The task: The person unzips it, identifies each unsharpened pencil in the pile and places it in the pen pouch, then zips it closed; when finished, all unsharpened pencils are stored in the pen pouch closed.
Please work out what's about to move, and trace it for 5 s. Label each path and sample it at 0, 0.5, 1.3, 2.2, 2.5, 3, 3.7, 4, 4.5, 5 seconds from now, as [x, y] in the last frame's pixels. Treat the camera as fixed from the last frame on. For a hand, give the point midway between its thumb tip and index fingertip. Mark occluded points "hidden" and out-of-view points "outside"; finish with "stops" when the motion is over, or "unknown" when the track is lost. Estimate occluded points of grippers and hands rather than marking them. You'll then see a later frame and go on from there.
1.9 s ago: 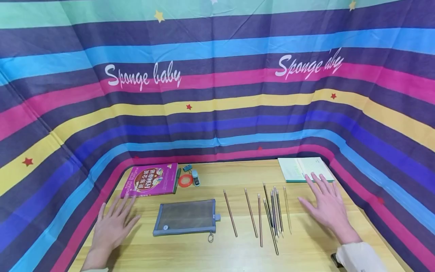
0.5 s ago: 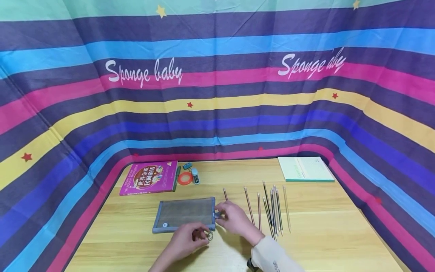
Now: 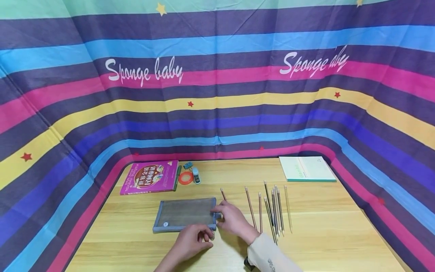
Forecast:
left hand: [211, 246] [211, 239] [209, 235] [205, 231] [202, 229] [201, 229] [200, 230] [200, 230] [200, 228] [192, 229]

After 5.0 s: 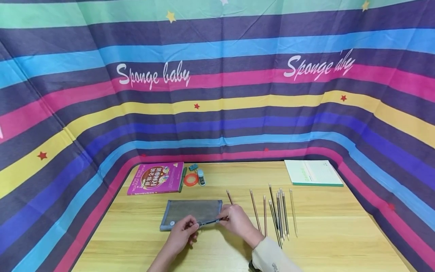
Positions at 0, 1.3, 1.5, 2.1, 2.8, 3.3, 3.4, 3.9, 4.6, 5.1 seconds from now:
gray mesh zippered pen pouch: [192, 212] [198, 210] [199, 210] [200, 210] [200, 210] [199, 213] [199, 213] [200, 217] stops
left hand: [197, 230] [160, 230] [161, 230] [193, 224] [194, 224] [195, 224] stops
right hand: [216, 224] [225, 220] [225, 220] [225, 220] [224, 220] [224, 218] [224, 218] [231, 213] [262, 201] [269, 204]

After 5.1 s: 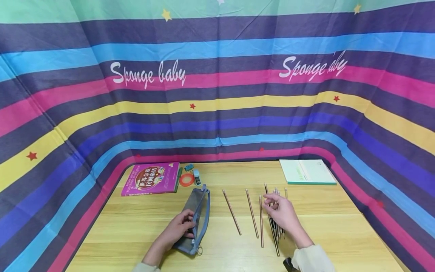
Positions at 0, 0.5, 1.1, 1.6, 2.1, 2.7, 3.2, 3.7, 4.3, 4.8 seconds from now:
yellow pencil: [286, 194] [286, 194] [286, 194] [286, 194] [290, 210] [285, 210] stops
right hand: [264, 203] [262, 207] [272, 205] [294, 203] [290, 209] [281, 209] [283, 208] [279, 208] stops

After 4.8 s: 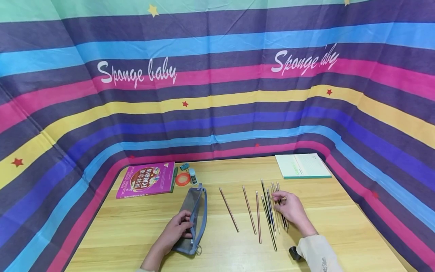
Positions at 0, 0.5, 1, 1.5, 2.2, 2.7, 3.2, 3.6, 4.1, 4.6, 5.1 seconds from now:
black striped unsharpened pencil: [266, 203] [266, 203] [266, 202] [265, 201] [266, 198] [246, 198] [216, 206] [209, 207] [209, 207] [204, 208] [204, 207]
right hand: [273, 204] [272, 204] [266, 201] [266, 202] [266, 198] [245, 198] [215, 209] [207, 213] [205, 215] stops

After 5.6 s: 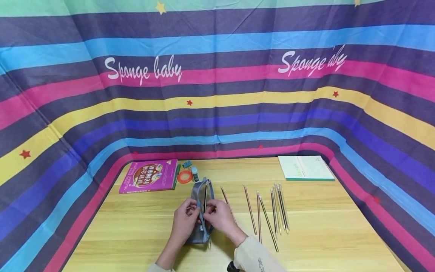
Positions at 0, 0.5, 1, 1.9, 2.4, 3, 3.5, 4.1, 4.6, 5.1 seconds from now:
black striped unsharpened pencil: [269, 224] [269, 224] [269, 224] [269, 224] [268, 224] [265, 224] [261, 221] [260, 221] [259, 217] [259, 217]
right hand: [202, 213] [202, 214] [201, 212] [245, 200] [263, 207] [262, 211] [260, 208] stops

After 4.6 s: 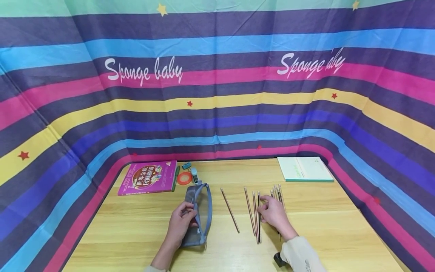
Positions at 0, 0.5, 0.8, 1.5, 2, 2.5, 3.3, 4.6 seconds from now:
gray mesh zippered pen pouch: [198, 215] [198, 214] [197, 214] [198, 215] [199, 215] [201, 216] [203, 217] [206, 216]
black striped unsharpened pencil: [260, 218] [260, 218] [262, 219] [262, 213] [254, 211] [241, 211] [223, 210] [213, 211]
left hand: [194, 212] [194, 212] [193, 211] [194, 212] [195, 212] [197, 213] [201, 215] [205, 214]
right hand: [259, 206] [260, 208] [260, 208] [263, 203] [256, 198] [242, 198] [226, 201] [212, 208]

